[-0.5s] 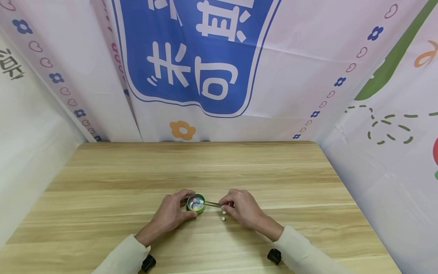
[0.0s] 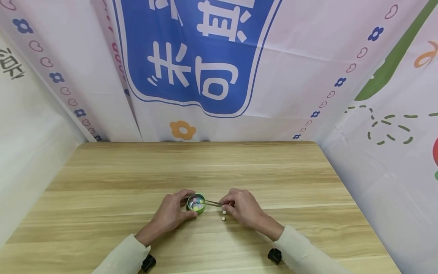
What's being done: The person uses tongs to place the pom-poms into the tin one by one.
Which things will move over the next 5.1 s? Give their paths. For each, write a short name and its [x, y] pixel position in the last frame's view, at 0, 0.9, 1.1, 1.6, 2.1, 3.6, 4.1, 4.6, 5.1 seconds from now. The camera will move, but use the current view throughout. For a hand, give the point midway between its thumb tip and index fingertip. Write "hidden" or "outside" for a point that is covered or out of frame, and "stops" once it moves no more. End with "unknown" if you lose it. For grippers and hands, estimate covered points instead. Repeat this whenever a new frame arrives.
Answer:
metal tweezers: [214, 203] [220, 202] [224, 202] [230, 200] [233, 201] [233, 201] [228, 201] [220, 203] [214, 204]
pale blue pom-pom: hidden [224, 199] [224, 199] [224, 199] [224, 199] [224, 199] [217, 198] [211, 200] [203, 201]
right hand: [215, 206] [222, 205] [225, 204] [232, 204] [235, 204] [235, 205] [229, 205] [222, 206] [216, 207]

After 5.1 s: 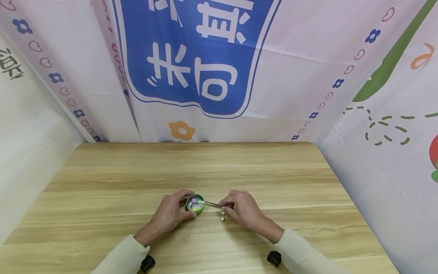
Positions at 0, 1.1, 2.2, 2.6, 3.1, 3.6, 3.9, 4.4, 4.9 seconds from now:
metal tweezers: [213, 205] [210, 206] [221, 205] [227, 205] [230, 207] stops
right hand: [215, 208] [212, 209] [224, 209] [229, 209] [233, 211] [234, 212] unknown

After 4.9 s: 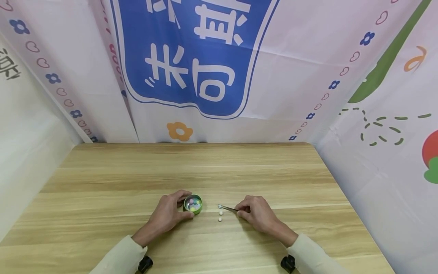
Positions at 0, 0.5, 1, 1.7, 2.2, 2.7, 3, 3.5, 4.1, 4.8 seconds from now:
metal tweezers: [229, 209] [230, 209] [230, 210] [230, 209] [228, 207] [219, 204] [211, 204] [210, 206] [209, 206] [222, 207]
pale mint pom-pom: [220, 206] [220, 206] [220, 206] [221, 207] [219, 204] [209, 201] [200, 201] [198, 203] [197, 204] hidden
right hand: [230, 212] [231, 212] [231, 213] [231, 213] [230, 210] [220, 206] [213, 207] [211, 209] [211, 209] [225, 210]

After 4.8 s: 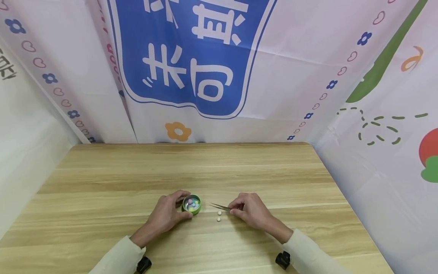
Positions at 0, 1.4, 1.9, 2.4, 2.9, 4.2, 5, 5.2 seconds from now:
metal tweezers: [221, 207] [229, 214] [229, 213] [223, 208] [209, 205] [206, 207] [219, 209] [221, 212]
cream pom-pom: [219, 213] [219, 212] [219, 211] [213, 206] [199, 203] [196, 204] hidden hidden
right hand: [224, 210] [230, 217] [229, 215] [224, 211] [210, 208] [208, 210] [221, 213] [224, 216]

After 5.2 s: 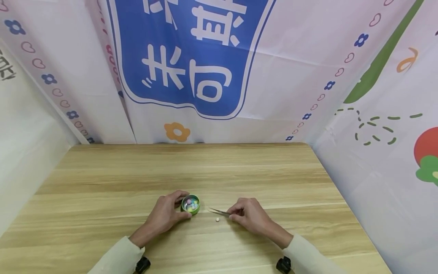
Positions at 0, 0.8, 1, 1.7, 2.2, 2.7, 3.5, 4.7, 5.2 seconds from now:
metal tweezers: [220, 212] [228, 219] [228, 220] [227, 221] [227, 220] [227, 221] [225, 216] [205, 205] [205, 205]
pale pink pom-pom: [217, 219] [217, 219] [217, 219] [217, 219] [217, 219] [218, 220] [215, 213] [196, 203] [195, 203]
right hand: [223, 216] [229, 222] [229, 223] [228, 223] [228, 223] [228, 224] [227, 218] [206, 208] [207, 208]

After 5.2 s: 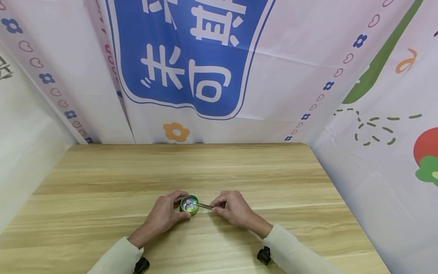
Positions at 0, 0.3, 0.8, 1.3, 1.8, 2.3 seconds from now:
metal tweezers: [205, 205] [204, 206] [206, 205] [223, 201] [241, 195] hidden
right hand: [206, 209] [206, 209] [207, 208] [225, 205] [241, 200] unknown

